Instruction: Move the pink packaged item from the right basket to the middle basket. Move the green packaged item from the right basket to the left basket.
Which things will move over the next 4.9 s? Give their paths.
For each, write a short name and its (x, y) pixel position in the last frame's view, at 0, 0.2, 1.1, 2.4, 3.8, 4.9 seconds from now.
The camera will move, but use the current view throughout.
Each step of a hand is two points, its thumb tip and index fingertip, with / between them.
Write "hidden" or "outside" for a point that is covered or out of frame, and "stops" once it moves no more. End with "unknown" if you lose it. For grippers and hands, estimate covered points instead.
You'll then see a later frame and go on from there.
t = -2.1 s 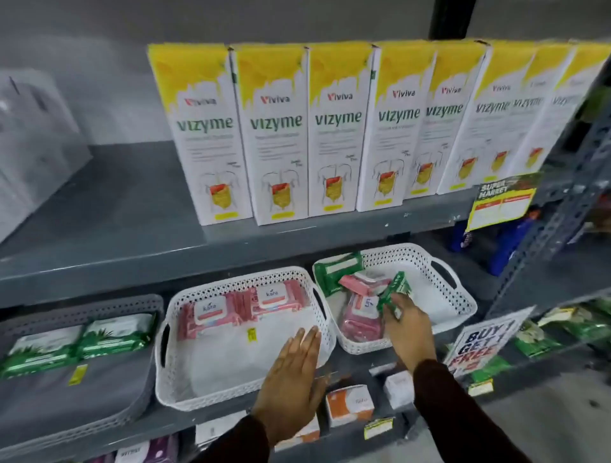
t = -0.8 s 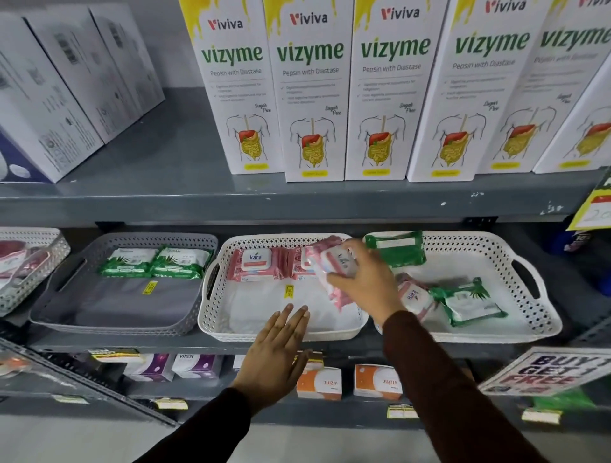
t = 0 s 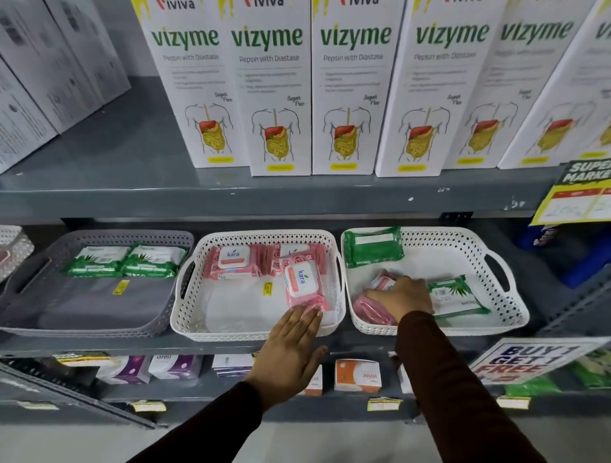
pink Kara wipes pack: (375, 301) (378, 297) (231, 284) (241, 284) stops
green wipes pack: (453, 297) (453, 297) (453, 297) (310, 249) (140, 283) (140, 283)
green wipes pack: (373, 246) (373, 246) (373, 246) (373, 246) (367, 243) (391, 288)
left hand: (324, 345)/(319, 314) (308, 346)/(308, 314) (222, 353)/(226, 322) (230, 353)/(232, 325) (256, 339)/(261, 317) (241, 341)/(243, 323)
right hand: (363, 292)/(391, 290) (363, 291)/(398, 284) (240, 283)/(245, 268) (301, 267)/(323, 265) (350, 255)/(349, 238) (369, 291)/(405, 277)

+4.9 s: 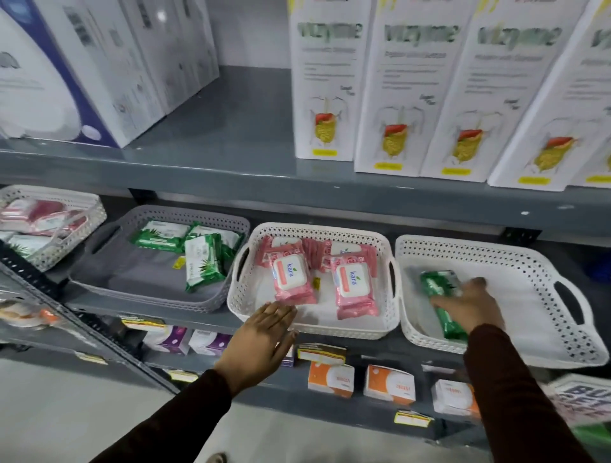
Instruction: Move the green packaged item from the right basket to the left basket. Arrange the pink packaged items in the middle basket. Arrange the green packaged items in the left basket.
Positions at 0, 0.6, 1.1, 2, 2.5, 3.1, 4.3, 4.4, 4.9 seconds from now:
pink Kara wipes pack: (353, 284) (353, 284) (353, 284) (344, 280) (343, 288) (333, 287) (333, 288) (325, 286) (340, 287)
pink Kara wipes pack: (291, 275) (291, 275) (291, 275) (299, 289) (289, 297) (290, 281) (287, 284) (277, 282) (277, 282)
green wipes pack: (445, 301) (176, 253) (139, 245) (152, 251) (152, 251) (152, 251) (152, 251) (152, 251) (158, 252)
left hand: (294, 331)/(294, 313) (127, 310)/(139, 290) (107, 317)/(126, 288) (273, 285)/(300, 264) (280, 306)/(277, 275) (293, 291)/(286, 267) (294, 255)/(293, 240) (267, 243)/(270, 232) (121, 258)/(125, 234)
right hand: (424, 300)/(462, 291) (164, 267)/(185, 244) (136, 262)/(154, 253) (324, 288)/(354, 274) (346, 299)/(340, 271) (350, 297)/(333, 263) (327, 261)/(337, 243) (319, 257)/(329, 240) (184, 253)/(197, 236)

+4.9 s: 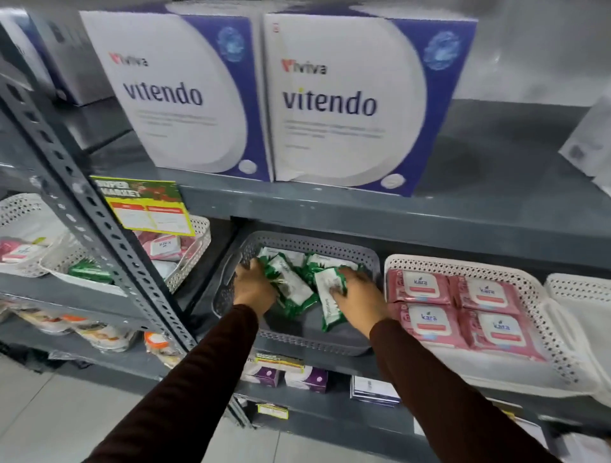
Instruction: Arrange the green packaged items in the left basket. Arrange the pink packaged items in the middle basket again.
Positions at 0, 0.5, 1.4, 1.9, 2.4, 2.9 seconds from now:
pink Kara wipes pack: (501, 333) (501, 333) (501, 333) (501, 333) (501, 333) (479, 330)
green wipes pack: (331, 295) (329, 312) (319, 297) (320, 304) (313, 298) (313, 298)
green wipes pack: (289, 284) (278, 298) (276, 288) (282, 296) (266, 289) (266, 289)
left hand: (259, 290)/(257, 264) (271, 313)/(277, 281) (276, 278)/(279, 265) (290, 274)/(293, 253) (373, 289)/(377, 270) (445, 302)/(428, 274)
right hand: (334, 289)/(339, 270) (338, 308)/(354, 301) (313, 276)/(323, 290) (306, 278)/(313, 256) (419, 295)/(418, 274) (489, 309)/(495, 286)

